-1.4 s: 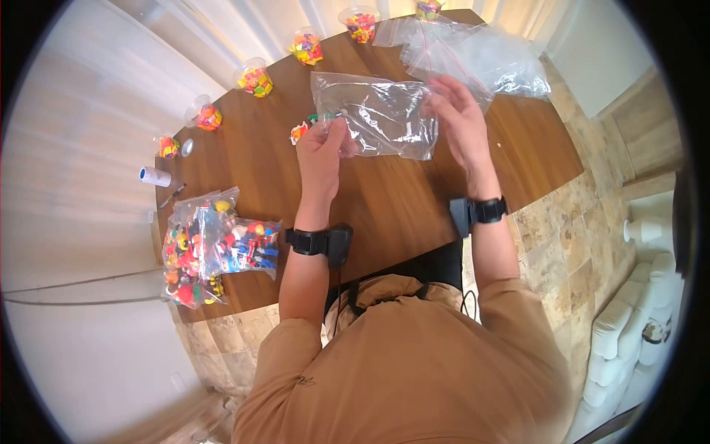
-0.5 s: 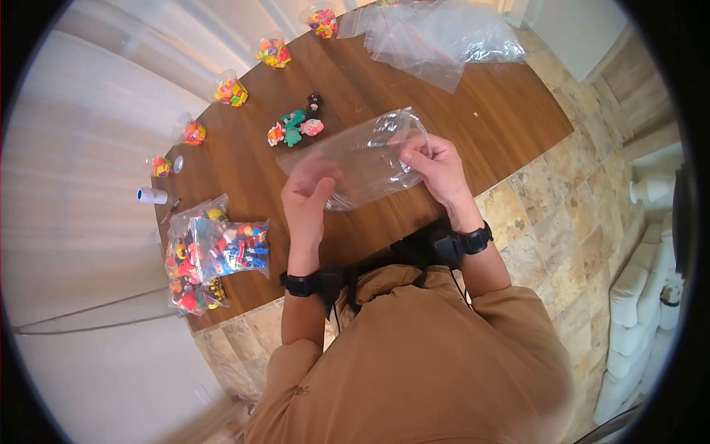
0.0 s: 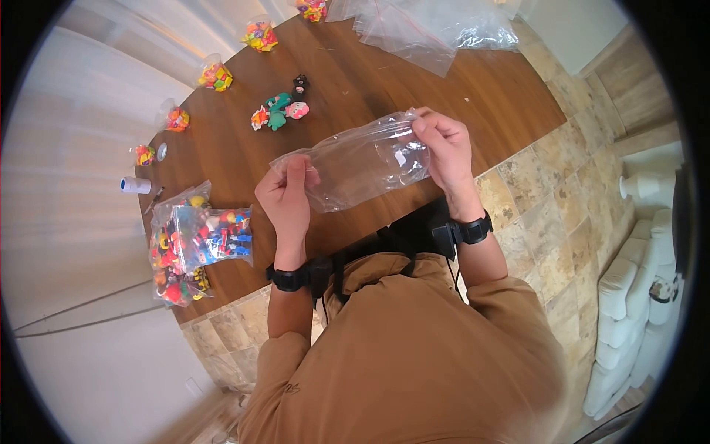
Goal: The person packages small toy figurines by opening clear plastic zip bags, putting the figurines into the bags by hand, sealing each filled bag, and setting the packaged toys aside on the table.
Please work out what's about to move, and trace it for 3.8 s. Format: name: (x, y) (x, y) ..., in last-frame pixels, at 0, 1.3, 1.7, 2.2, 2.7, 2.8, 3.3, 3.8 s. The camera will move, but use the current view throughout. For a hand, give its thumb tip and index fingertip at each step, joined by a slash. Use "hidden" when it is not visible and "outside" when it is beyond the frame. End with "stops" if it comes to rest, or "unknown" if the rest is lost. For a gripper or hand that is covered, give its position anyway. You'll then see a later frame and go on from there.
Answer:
small clear zip bag: (357, 162) (359, 158) (340, 155) (349, 176) (346, 198) (345, 203) (345, 197) (461, 130)
left hand: (294, 157)/(307, 161) (303, 152)/(317, 155) (281, 158)/(299, 160) (296, 161)/(311, 164) (290, 190)/(301, 194) (292, 194)/(303, 198) (293, 191)/(301, 191) (387, 160)/(388, 150)
right hand: (416, 127)/(410, 128) (426, 162)/(421, 143) (406, 165)/(399, 162) (405, 145)/(403, 125) (405, 140)/(400, 120) (405, 137)/(396, 122) (389, 152)/(384, 134) (489, 78)/(488, 63)

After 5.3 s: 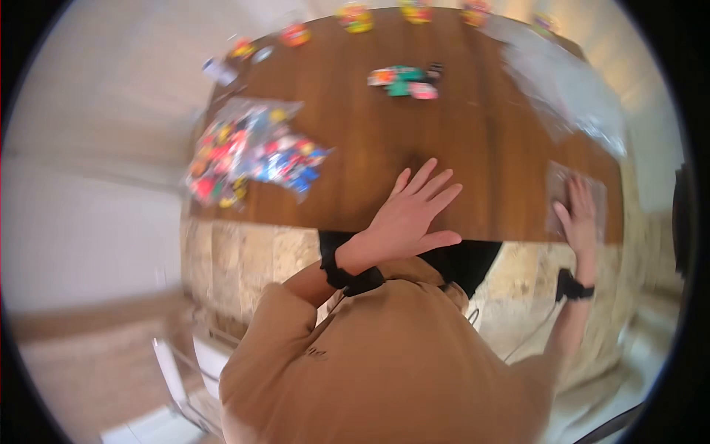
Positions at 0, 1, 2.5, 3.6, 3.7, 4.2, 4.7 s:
clear zip bag with white label: (283, 159) (295, 158) (381, 179) (405, 176) (398, 174) (398, 163) (419, 66)
bunch of red and blue toy figurines: (286, 161) (292, 174) (360, 178) (391, 176) (383, 171) (388, 165) (411, 70)
left hand: (452, 239)/(448, 180) (279, 156)/(279, 156) (406, 218)/(397, 213) (398, 175)/(402, 177) (407, 180)/(410, 180) (350, 163)/(348, 147) (383, 36)/(397, 43)
right hand: (561, 203)/(574, 178) (436, 212)/(436, 181) (414, 206)/(411, 213) (439, 189)/(453, 185) (424, 202)/(437, 190) (433, 153)/(413, 149) (449, 82)/(441, 81)

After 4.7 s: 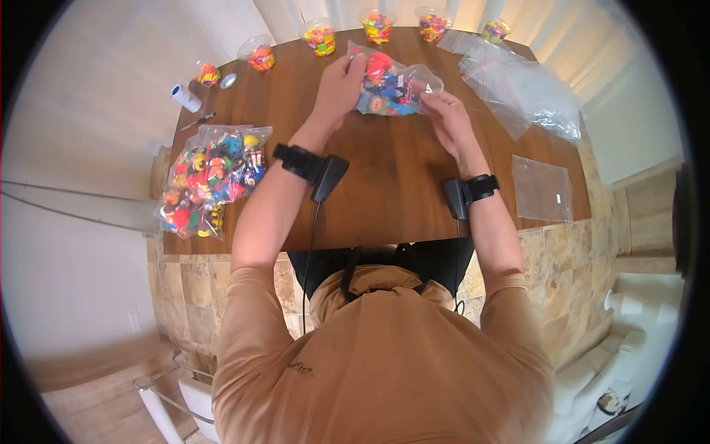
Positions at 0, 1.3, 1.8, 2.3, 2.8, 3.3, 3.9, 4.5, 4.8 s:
clear zip bag with white label: (390, 84) (385, 99) (388, 103) (399, 63) (337, 40) (364, 168) (407, 183) (440, 202) (448, 204)
bunch of red and blue toy figurines: (385, 88) (387, 99) (390, 100) (406, 91) (415, 94) (419, 101) stops
left hand: (361, 57)/(371, 64) (361, 70)/(365, 74) (369, 70)/(370, 74) (386, 21)/(381, 20) (279, 29)/(284, 30) (311, 170)/(313, 166) (359, 209)/(364, 208) (396, 185)/(405, 191) (409, 190)/(410, 192)
right hand: (420, 97)/(413, 97) (426, 117)/(428, 109) (426, 118)/(428, 110) (422, 121)/(435, 102) (425, 123)/(437, 99) (406, 164)/(403, 156) (464, 165)/(457, 164) (489, 175)/(482, 177) (494, 177)/(490, 176)

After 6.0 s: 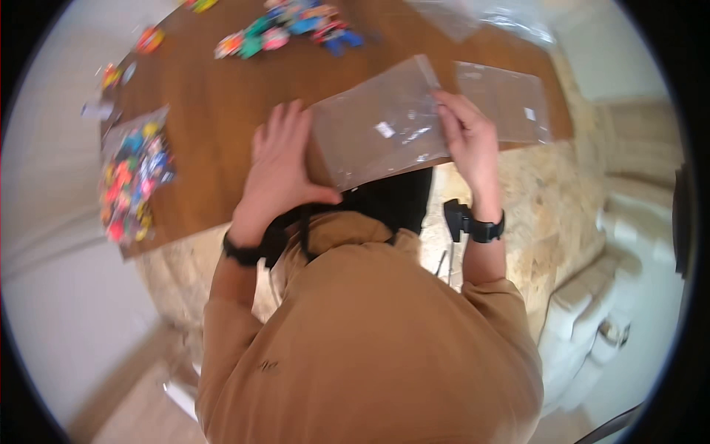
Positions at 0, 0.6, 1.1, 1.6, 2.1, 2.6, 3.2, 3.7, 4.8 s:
clear zip bag with white label: (379, 123) (500, 102) (496, 96) (492, 99) (488, 101) (498, 100) stops
clear zip bag with white label: (126, 169) (126, 169) (126, 169) (126, 169) (126, 169) (126, 169) (127, 166) (104, 161) (262, 147)
bunch of green, orange and blue toy figurines: (126, 169) (126, 169) (126, 169) (126, 169) (126, 169) (126, 169) (127, 166) (104, 163) (249, 157)
left hand: (325, 196)/(302, 109) (459, 167)/(460, 109) (512, 132)/(508, 85) (495, 137)/(486, 73) (475, 138)/(463, 68) (406, 127)/(380, 58) (135, 158)/(103, 164) (102, 167)/(93, 173) (180, 161)/(236, 146)
right hand: (445, 108)/(439, 91) (547, 112)/(547, 99) (514, 98)/(518, 79) (502, 101)/(517, 77) (499, 101)/(515, 76) (506, 104)/(515, 79) (506, 100)/(516, 76) (513, 99)/(521, 75) (292, 120)/(292, 129)

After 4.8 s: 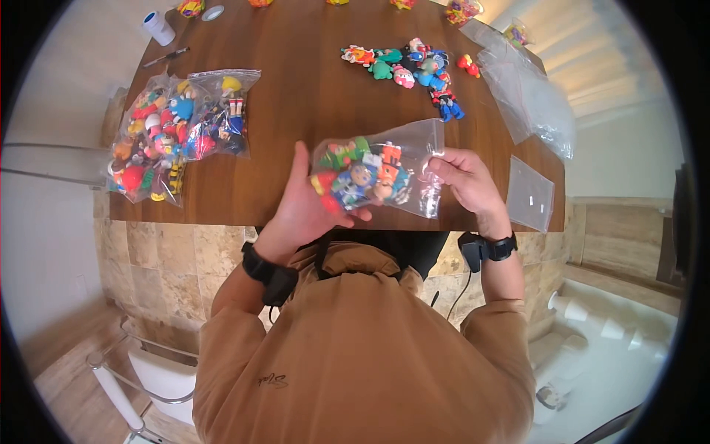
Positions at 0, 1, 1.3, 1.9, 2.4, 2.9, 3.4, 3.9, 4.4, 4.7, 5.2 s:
clear zip bag with white label: (375, 170) (366, 181) (378, 176) (381, 163) (384, 164) (381, 78) (448, 50) (414, 56) (443, 44) (453, 36) (470, 21)
bunch of green, orange and blue toy figurines: (359, 173) (346, 170) (357, 160) (370, 168) (379, 165) (372, 79) (450, 44) (416, 54) (440, 51) (448, 49) (456, 63)
left hand: (298, 142)/(372, 161) (407, 207)/(392, 201) (407, 203)/(401, 204) (359, 143)/(363, 158) (351, 145)/(346, 128) (360, 75)/(367, 71) (484, 36)/(458, 26) (421, 17)/(407, 29) (487, 4)/(456, 5) (503, 7)/(478, 6) outside
right hand: (430, 164)/(421, 170) (398, 190)/(396, 198) (401, 185)/(400, 195) (436, 153)/(447, 162) (421, 171)/(408, 158) (433, 112)/(421, 110) (468, 81)/(462, 78) (447, 86)/(440, 85) (451, 79)/(442, 85) (457, 76)/(447, 74) (444, 83)/(461, 72)

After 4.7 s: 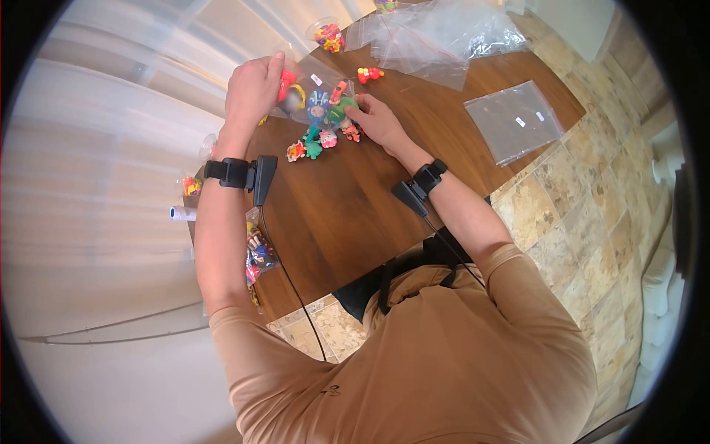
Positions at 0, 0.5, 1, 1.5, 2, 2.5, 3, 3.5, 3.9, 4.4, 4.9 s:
clear zip bag with white label: (313, 89) (293, 81) (258, 105) (319, 184) (341, 206) (349, 207) (347, 195) (345, 192) (366, 201) (392, 213) (397, 238)
bunch of green, orange and blue toy figurines: (318, 101) (329, 106) (341, 107) (332, 123) stops
left hand: (281, 55)/(284, 67) (257, 41)/(258, 51) (196, 107)/(216, 109) (261, 195)/(284, 186) (281, 213)/(299, 210) (291, 222)/(306, 216) (321, 220)/(330, 217) (323, 217)/(332, 217) (337, 224)/(346, 224) (352, 228)/(355, 221) (389, 209)/(388, 201)
right hand: (346, 107)/(348, 108) (335, 130)/(350, 98) (345, 121)/(367, 90) (358, 141)/(350, 140) (366, 149)/(363, 157) (375, 147)/(367, 153) (383, 157)/(375, 159) (404, 189)/(400, 192) (410, 179)/(402, 184) (422, 175)/(416, 174) (413, 212)/(403, 183)

